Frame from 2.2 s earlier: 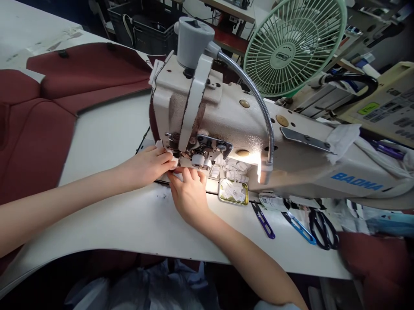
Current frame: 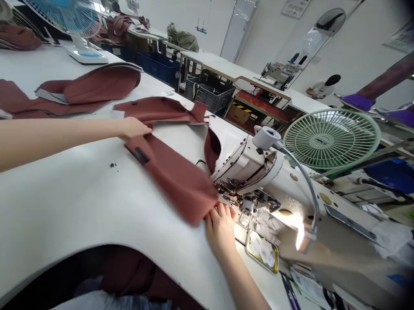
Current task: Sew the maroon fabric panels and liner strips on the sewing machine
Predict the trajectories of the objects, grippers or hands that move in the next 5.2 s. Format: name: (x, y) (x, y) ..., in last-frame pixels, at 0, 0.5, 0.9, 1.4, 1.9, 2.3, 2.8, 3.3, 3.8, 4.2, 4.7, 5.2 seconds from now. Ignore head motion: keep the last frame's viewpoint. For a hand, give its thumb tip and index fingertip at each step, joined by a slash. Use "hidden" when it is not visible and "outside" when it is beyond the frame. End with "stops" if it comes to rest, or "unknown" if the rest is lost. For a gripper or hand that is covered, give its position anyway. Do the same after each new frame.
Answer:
large maroon panel assembly with white backing: (169, 164) (161, 167) (152, 171) (137, 177) (140, 178) (140, 178) (158, 171) (160, 167) (161, 166) (159, 171) (163, 171) (170, 164)
right hand: (209, 210)/(203, 204) (206, 212)/(203, 202) (194, 220)/(187, 204) (198, 220)/(191, 209) (195, 214)/(190, 205) (196, 213)/(190, 202) (208, 216)/(204, 200) (209, 215)/(206, 200) (209, 215)/(205, 202) (209, 216)/(206, 213) (202, 224)/(198, 217) (201, 215)/(200, 207)

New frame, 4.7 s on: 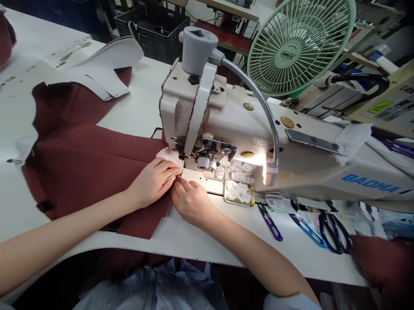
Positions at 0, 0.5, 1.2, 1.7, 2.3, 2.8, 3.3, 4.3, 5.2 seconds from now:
large maroon panel assembly with white backing: (94, 155) (104, 142) (106, 132) (108, 132) (108, 129) (107, 129) (108, 128) (110, 126) (114, 122)
left hand: (173, 176)/(182, 172) (172, 169)/(181, 168) (172, 165)/(179, 164) (172, 159)/(179, 162) (177, 162)/(179, 166) (175, 161)/(179, 164) (173, 157)/(177, 162) (173, 166)/(181, 166) (175, 159)/(176, 162)
right hand: (175, 192)/(171, 186) (172, 184)/(170, 176) (174, 187)/(170, 181) (175, 183)/(170, 176) (176, 180)/(170, 171) (176, 179)/(171, 171) (174, 181)/(169, 172) (168, 186)/(167, 172) (168, 183)/(170, 165)

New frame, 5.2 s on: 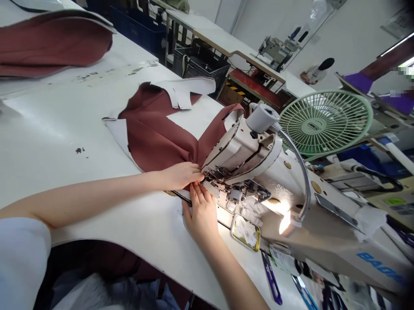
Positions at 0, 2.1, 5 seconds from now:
large maroon panel assembly with white backing: (162, 133) (27, 218) outside
left hand: (196, 179)/(196, 182) (18, 133)/(17, 121) outside
right hand: (185, 200)/(191, 183) (150, 160)/(165, 153) unknown

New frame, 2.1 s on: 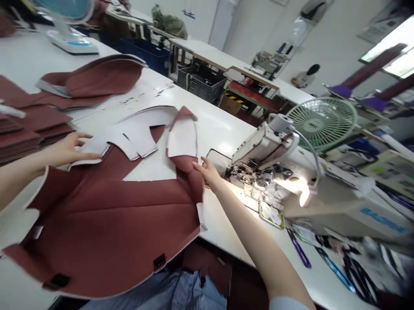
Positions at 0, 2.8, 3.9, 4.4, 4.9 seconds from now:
large maroon panel assembly with white backing: (116, 211) outside outside outside hidden
left hand: (105, 149)/(95, 141) outside outside outside (263, 252)/(275, 259)

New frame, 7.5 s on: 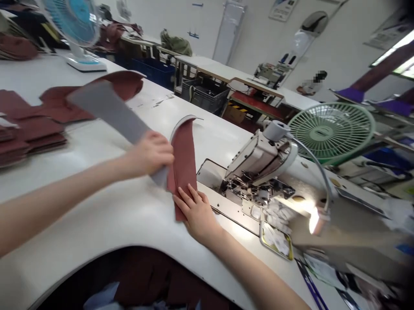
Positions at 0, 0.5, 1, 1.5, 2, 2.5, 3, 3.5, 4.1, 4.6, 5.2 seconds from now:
curved maroon fabric strip: (184, 162) (201, 155) (206, 157) (208, 154) (207, 150) (209, 150) (210, 149) (210, 147) (218, 142) (222, 140) (227, 140)
gray liner strip: (116, 116) (187, 161) (192, 166) (191, 166) (193, 165) (196, 164) (196, 163) (198, 161) (204, 159) (205, 157) (206, 153)
left hand: (167, 154)/(163, 162) (196, 204)/(213, 198) (208, 205)/(220, 202) (207, 205)/(218, 201) (211, 201)/(221, 197) (209, 200)/(222, 197) (212, 199)/(222, 198) (217, 200)/(222, 201) (220, 197)/(222, 200) (219, 192)/(219, 198) (220, 186)/(218, 191)
right hand: (184, 215)/(174, 196) (208, 212)/(204, 210) (208, 219)/(203, 213) (210, 219)/(204, 211) (218, 215)/(212, 209) (218, 215)/(213, 209) (218, 214)/(215, 209) (223, 218)/(217, 221) (220, 215)/(217, 203) (220, 208)/(217, 198) (219, 205)/(218, 192)

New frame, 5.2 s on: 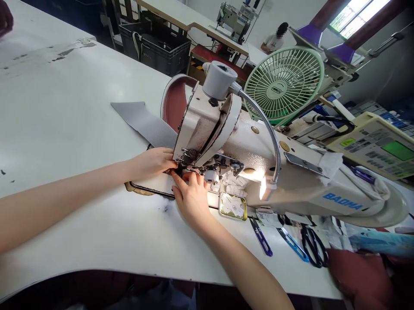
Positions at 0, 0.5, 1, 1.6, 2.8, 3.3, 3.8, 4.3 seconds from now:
curved maroon fabric strip: (174, 103) (176, 101) (178, 101) (156, 135) (153, 129) stops
gray liner strip: (147, 126) (147, 124) (148, 125) (112, 158) (113, 153) (116, 151) stops
small white label: hidden hidden (202, 185) (176, 190) (175, 188) (174, 188) (175, 187) (170, 191)
left hand: (174, 165)/(173, 171) (173, 163)/(171, 171) (173, 162)/(173, 168) (145, 197)/(158, 192) (160, 194)/(172, 188) (160, 194)/(173, 187) (159, 194)/(170, 192) (152, 195)/(168, 191)
right hand: (175, 187)/(173, 172) (221, 190)/(215, 189) (204, 186)/(204, 187) (180, 195)/(178, 196) (173, 193)/(174, 189) (173, 191)/(174, 188) (179, 192)/(176, 189) (180, 196)/(167, 191)

